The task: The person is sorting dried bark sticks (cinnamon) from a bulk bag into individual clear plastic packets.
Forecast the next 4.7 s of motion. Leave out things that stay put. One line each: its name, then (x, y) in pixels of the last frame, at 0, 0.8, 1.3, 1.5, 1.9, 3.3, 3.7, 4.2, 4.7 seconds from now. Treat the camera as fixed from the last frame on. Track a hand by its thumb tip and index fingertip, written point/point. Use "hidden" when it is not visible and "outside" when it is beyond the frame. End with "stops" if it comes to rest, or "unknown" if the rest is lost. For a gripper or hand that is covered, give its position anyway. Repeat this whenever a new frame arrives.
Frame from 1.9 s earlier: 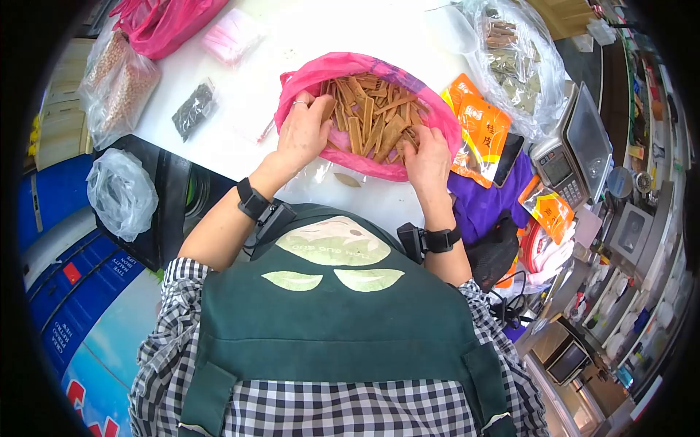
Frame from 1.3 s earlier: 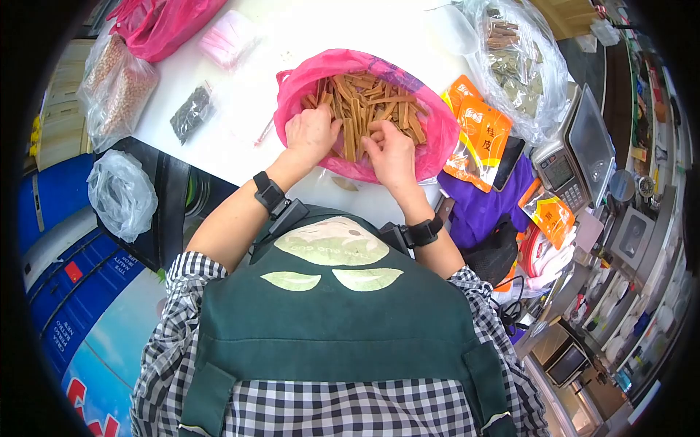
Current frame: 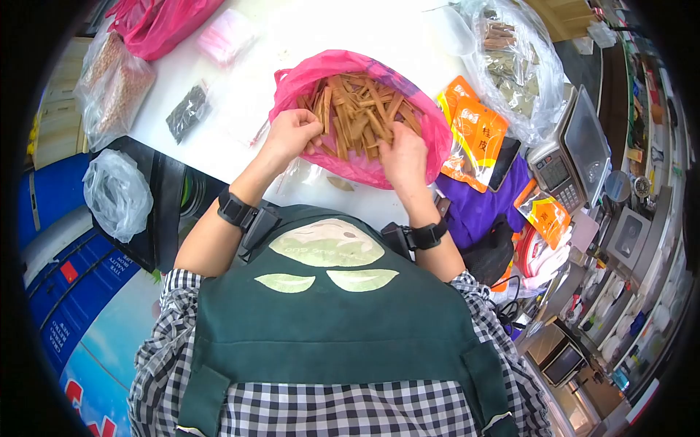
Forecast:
flat cinnamon bark stick: hidden hidden (387, 133) (378, 134) (358, 135) (364, 136) (363, 134) (393, 160) (413, 200)
left hand: (320, 125)/(321, 130) (329, 137)/(330, 140) (328, 136)/(329, 138) (337, 129)/(335, 132) (361, 121)/(345, 128) (357, 147)/(359, 132) (347, 141)/(351, 133) (385, 158)/(384, 161) (410, 198)/(406, 192)
right hand: (384, 143)/(389, 124) (393, 149)/(395, 146) (392, 132)/(382, 129) (384, 131)/(372, 128) (353, 136)/(352, 144) (376, 116)/(367, 137) (374, 116)/(367, 137) (409, 156)/(403, 164) (432, 209)/(447, 214)

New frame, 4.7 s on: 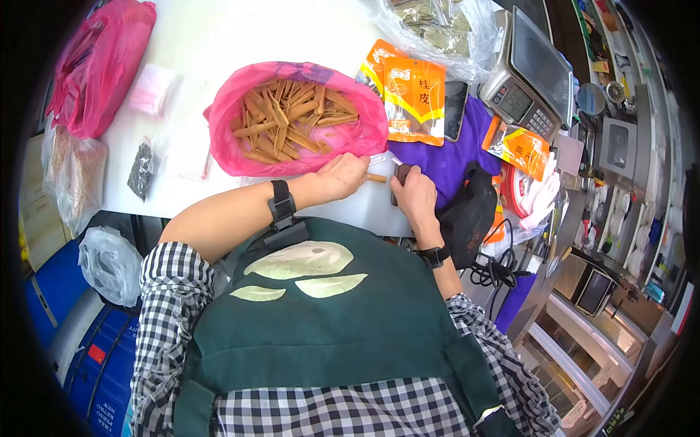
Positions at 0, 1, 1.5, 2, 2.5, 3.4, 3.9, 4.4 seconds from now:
flat cinnamon bark stick: (370, 176) (374, 179) (373, 179) (374, 198) (380, 187) (380, 189) (378, 182) (374, 182)
left hand: (366, 175)/(360, 171) (371, 175)/(370, 176) (368, 175)/(369, 172) (367, 186)/(369, 178) (374, 192)/(370, 190) (373, 198)/(368, 199) (370, 182)/(369, 179) (371, 179)/(371, 171)
right hand: (393, 179)/(411, 179) (382, 172)/(402, 178) (381, 169)/(400, 175) (389, 175)/(409, 180) (390, 176)/(410, 179) (388, 175)/(408, 179) (387, 175)/(408, 180) (379, 171)/(399, 177)

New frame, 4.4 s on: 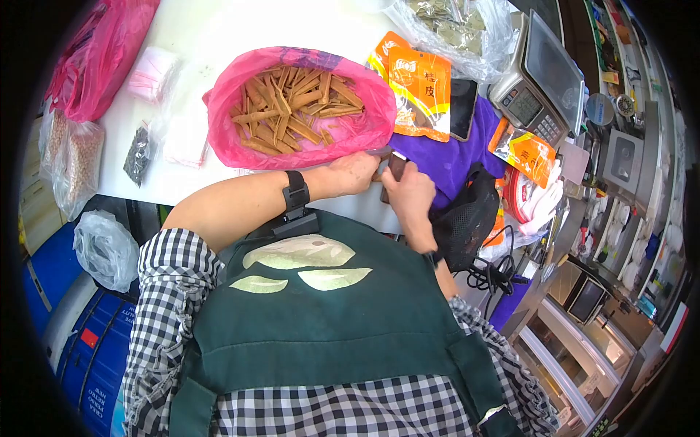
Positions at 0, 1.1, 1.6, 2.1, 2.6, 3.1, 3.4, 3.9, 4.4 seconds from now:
cleaver with brown wooden handle: (395, 167) (396, 168) (397, 168) (419, 171) stops
flat cinnamon bark stick: (376, 178) (377, 179) (379, 207) (379, 207) (379, 207) (376, 198) (371, 199) (367, 190) (323, 147)
left hand: (374, 174)/(374, 166) (367, 170)/(374, 163) (372, 176)/(369, 169) (380, 180)/(387, 164) (382, 185)/(388, 173) (361, 187)/(362, 182) (323, 151)/(322, 143) (312, 191)/(324, 165) (310, 191)/(321, 165)
right hand: (382, 167)/(402, 175) (385, 168)/(405, 176) (386, 171)/(405, 175) (409, 175)/(427, 178) (386, 204)/(397, 187) (378, 200)/(388, 184) (383, 197)/(385, 190) (376, 196)/(379, 189) (349, 172)/(355, 161)

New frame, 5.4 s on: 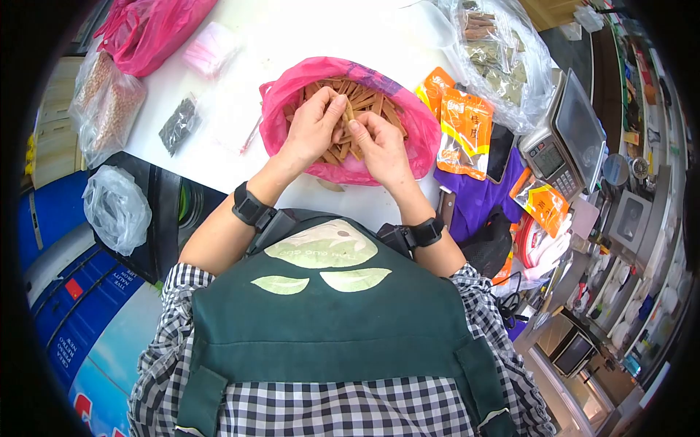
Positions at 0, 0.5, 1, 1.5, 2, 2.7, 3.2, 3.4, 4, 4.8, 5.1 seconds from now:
cinnamon bark stick: hidden hidden hidden hidden hidden (351, 136) (337, 129) (338, 130) (340, 135) (342, 129) (340, 135)
left hand: (346, 99)/(343, 113) (342, 108)/(335, 116) (337, 105)/(339, 117) (326, 130)/(325, 120) (333, 139)/(332, 128) (338, 113)/(348, 128) (335, 119)/(331, 129) (338, 130)/(334, 134) (336, 130)/(332, 139) (341, 128)/(335, 133) (339, 131)/(330, 136)
right hand: (348, 129)/(353, 132) (343, 127)/(346, 141) (372, 121)/(363, 143) (414, 118)/(420, 125) (403, 129)/(404, 121) (359, 129)/(365, 127) (339, 130)/(343, 142) (340, 135)/(339, 148) (343, 139)/(336, 149) (349, 129)/(340, 141) (348, 127)/(339, 144)

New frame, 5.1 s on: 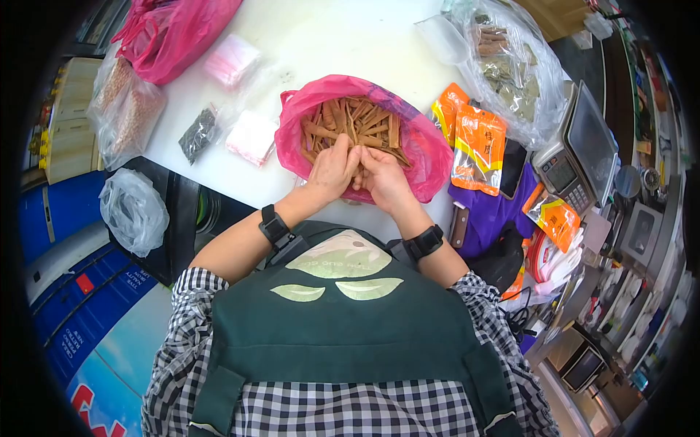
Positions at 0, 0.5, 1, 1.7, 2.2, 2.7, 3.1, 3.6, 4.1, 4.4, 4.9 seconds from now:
small cinnamon bark sliver: hidden hidden hidden hidden hidden hidden hidden hidden hidden (383, 130) (347, 142)
left hand: (356, 147)/(347, 152) (352, 149)/(346, 150) (350, 143)/(353, 154) (329, 138)/(331, 124) (337, 146)/(331, 125) (332, 146)/(330, 127) (333, 136)/(334, 122) (322, 116)/(309, 82) (318, 153)/(318, 131) (317, 147)/(317, 129) (347, 149)/(343, 144)
right hand: (365, 143)/(356, 160) (361, 140)/(353, 169) (365, 139)/(359, 162) (416, 165)/(422, 151) (349, 151)/(360, 143) (382, 157)/(393, 158) (375, 134)/(366, 115) (404, 117)/(403, 96) (402, 137)/(398, 133) (385, 141)/(386, 131) (361, 152)/(357, 137)

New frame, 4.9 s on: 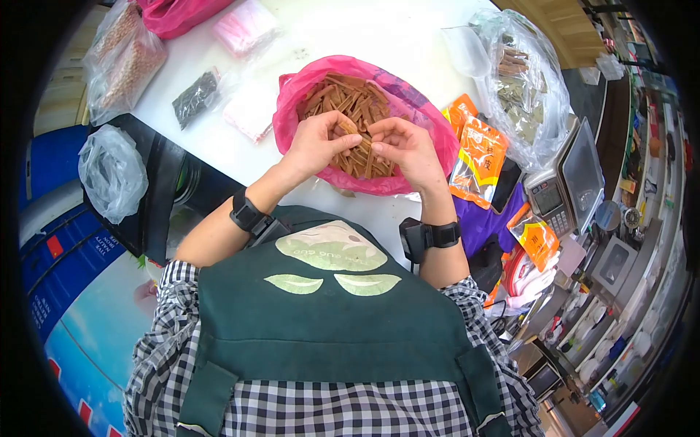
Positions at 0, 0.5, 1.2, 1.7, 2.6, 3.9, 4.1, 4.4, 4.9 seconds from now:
cleaver with brown wooden handle: hidden hidden hidden hidden hidden hidden (455, 232) (455, 225) (443, 213)
rolled cinnamon bark stick: hidden hidden hidden hidden (355, 104) (394, 181) (410, 226) (419, 221) (410, 217)
left hand: (357, 141)/(353, 134) (314, 123)/(314, 100) (276, 122)/(299, 87) (276, 121)/(298, 86) (284, 111)/(300, 78) (394, 166)/(389, 166) (407, 219)/(407, 216) (417, 219)/(414, 216) (411, 212)/(406, 206)
right hand: (373, 146)/(371, 130) (339, 144)/(331, 114) (409, 122)/(401, 107) (342, 134)/(332, 109) (347, 119)/(355, 116) (428, 183)/(430, 192) (450, 227)/(461, 233) (440, 222)/(454, 227) (424, 211)/(437, 222)

